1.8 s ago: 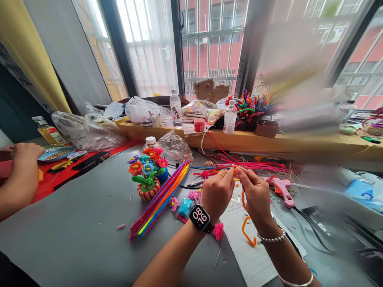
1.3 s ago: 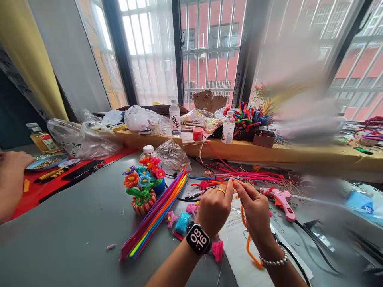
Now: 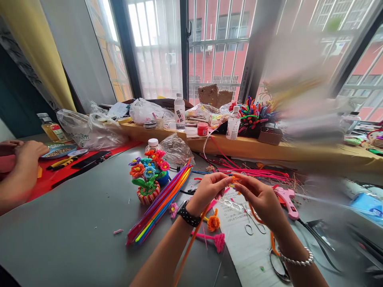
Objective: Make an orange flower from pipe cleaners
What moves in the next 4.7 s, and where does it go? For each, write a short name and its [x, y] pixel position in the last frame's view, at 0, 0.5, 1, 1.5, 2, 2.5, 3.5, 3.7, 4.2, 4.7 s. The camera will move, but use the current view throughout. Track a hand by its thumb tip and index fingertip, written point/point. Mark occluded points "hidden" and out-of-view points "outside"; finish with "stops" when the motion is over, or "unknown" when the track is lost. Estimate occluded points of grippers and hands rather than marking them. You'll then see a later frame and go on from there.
orange pipe cleaner: [234, 181] [235, 179] [233, 180] [236, 180] [241, 181] [235, 186] [232, 181] [235, 181] [240, 191] [250, 179]
left hand: [234, 178]/[233, 186] [234, 177]/[233, 180] [233, 175]/[233, 182] [236, 176]/[237, 185] [243, 187]/[245, 180] [240, 183]/[246, 189] [236, 177]/[240, 183] [238, 179]/[242, 185] [249, 198]/[253, 202] [242, 182]/[244, 189]
right hand: [237, 185]/[231, 178] [236, 189]/[235, 190] [245, 190]/[242, 186] [243, 186]/[238, 180] [243, 185]/[243, 184] [240, 185]/[241, 186] [245, 189]/[236, 184] [248, 183]/[240, 181] [241, 191]/[240, 191] [243, 185]/[246, 184]

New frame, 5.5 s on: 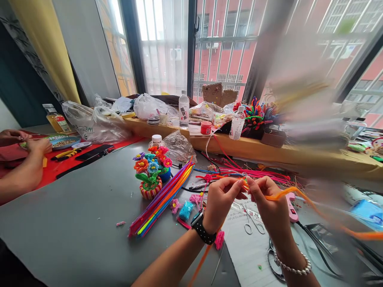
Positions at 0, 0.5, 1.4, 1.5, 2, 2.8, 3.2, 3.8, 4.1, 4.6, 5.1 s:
orange pipe cleaner: [246, 184] [244, 186] [247, 187] [248, 187] [248, 188] [247, 188] [248, 191] [267, 196] [267, 196] [267, 198] [249, 191]
left hand: [244, 181]/[248, 186] [243, 181]/[247, 186] [250, 188]/[243, 178] [250, 187]/[242, 177] [247, 186]/[246, 183] [246, 191]/[248, 192] [250, 189]/[250, 201] [245, 196]/[249, 191] [245, 197]/[248, 192] [248, 195]/[248, 195] [252, 193]/[250, 198]
right hand: [248, 181]/[253, 190] [244, 184]/[241, 192] [247, 185]/[249, 197] [247, 185]/[252, 199] [251, 185]/[253, 199] [249, 184]/[255, 199] [250, 186]/[256, 200] [248, 184]/[248, 197] [249, 184]/[252, 198] [248, 186]/[253, 199] [249, 187]/[259, 202]

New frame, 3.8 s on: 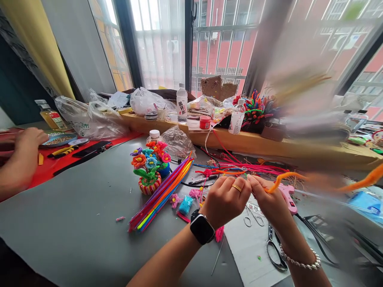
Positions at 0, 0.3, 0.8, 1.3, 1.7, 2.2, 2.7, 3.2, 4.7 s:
orange pipe cleaner: [266, 190] [267, 190] [267, 191] [249, 185] [248, 192] [249, 188] [248, 183] [243, 178] [225, 172]
left hand: [244, 190]/[249, 185] [244, 190]/[248, 186] [247, 188]/[248, 189] [252, 186]/[249, 192] [248, 195]/[246, 198] [254, 186]/[253, 196] [250, 182]/[247, 193] [247, 181]/[243, 184] [220, 168]/[223, 171]
right hand: [247, 178]/[247, 190] [248, 178]/[251, 192] [247, 179]/[253, 193] [249, 180]/[259, 196] [249, 186]/[254, 200] [250, 182]/[255, 199] [250, 178]/[252, 192] [248, 176]/[248, 182] [242, 174]/[236, 171]

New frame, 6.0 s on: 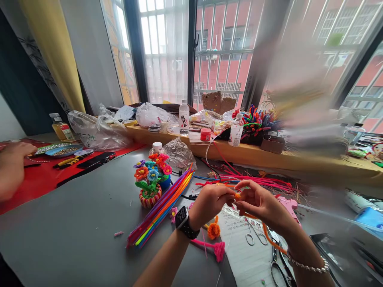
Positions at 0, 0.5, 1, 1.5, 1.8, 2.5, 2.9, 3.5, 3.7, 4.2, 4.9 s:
orange pipe cleaner: [238, 196] [240, 195] [240, 192] [238, 193] [239, 202] [252, 209] [241, 187] [248, 183] [250, 181] [263, 180] [262, 183]
left hand: [235, 197]/[239, 201] [240, 194]/[243, 199] [239, 193]/[243, 196] [239, 194]/[237, 201] [239, 196]/[236, 206] [255, 216]/[247, 220] [242, 186]/[242, 200] [250, 190]/[245, 188] [247, 187]/[249, 183] [266, 182]/[266, 182] [266, 187]/[273, 184]
right hand: [236, 203]/[236, 193] [243, 204]/[238, 197] [243, 200]/[238, 191] [238, 201]/[232, 190] [241, 207]/[242, 214] [255, 200]/[254, 206] [247, 188]/[245, 189] [256, 190]/[252, 188] [258, 191]/[253, 186] [266, 189]/[260, 185] [264, 195]/[257, 195]

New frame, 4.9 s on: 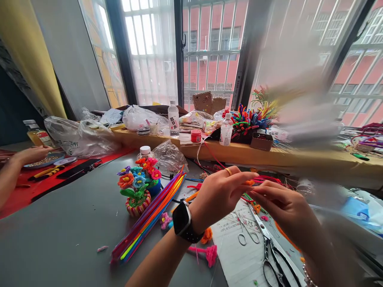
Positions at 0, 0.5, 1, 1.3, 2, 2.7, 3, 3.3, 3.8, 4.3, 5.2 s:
orange pipe cleaner: [249, 183] [250, 180] [252, 187] [253, 214] [240, 199] [246, 179] [253, 178] [253, 175] [248, 184] [246, 184] [246, 181]
left hand: [252, 187]/[259, 184] [254, 182]/[247, 166] [253, 185]/[232, 174] [269, 239]/[255, 209] [211, 188]/[201, 169] [246, 175]/[227, 168] [252, 188]/[251, 169] [245, 184]/[254, 174] [240, 184]/[246, 183] [237, 187]/[245, 186] [248, 188]/[248, 191]
right hand: [251, 195]/[246, 196] [256, 195]/[249, 192] [251, 206]/[245, 211] [250, 213]/[255, 220] [269, 206]/[268, 217] [245, 191]/[245, 182] [259, 186]/[254, 189] [257, 187]/[252, 185] [247, 191]/[246, 182] [247, 192]/[246, 188] [247, 186]/[244, 186]

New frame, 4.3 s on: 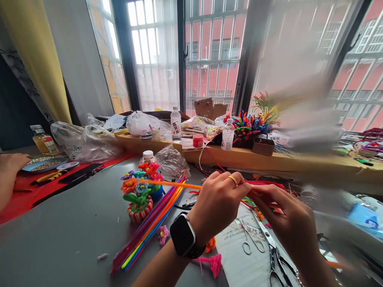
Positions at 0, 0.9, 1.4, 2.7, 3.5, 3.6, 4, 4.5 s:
orange pipe cleaner: [250, 189] [249, 186] [248, 186] [238, 181] [240, 182] [241, 183] [240, 185] [242, 182]
left hand: [241, 192]/[249, 191] [253, 193]/[252, 196] [250, 189]/[248, 193] [230, 184]/[234, 182] [236, 186]/[236, 188] [236, 185]/[236, 187] [234, 184]/[237, 186] [235, 182]/[239, 183]
right hand: [251, 197]/[250, 193] [251, 191]/[248, 191] [250, 188]/[250, 201] [240, 190]/[242, 186] [244, 187]/[241, 188] [244, 186]/[240, 188] [240, 189]/[236, 188] [243, 188]/[240, 191]

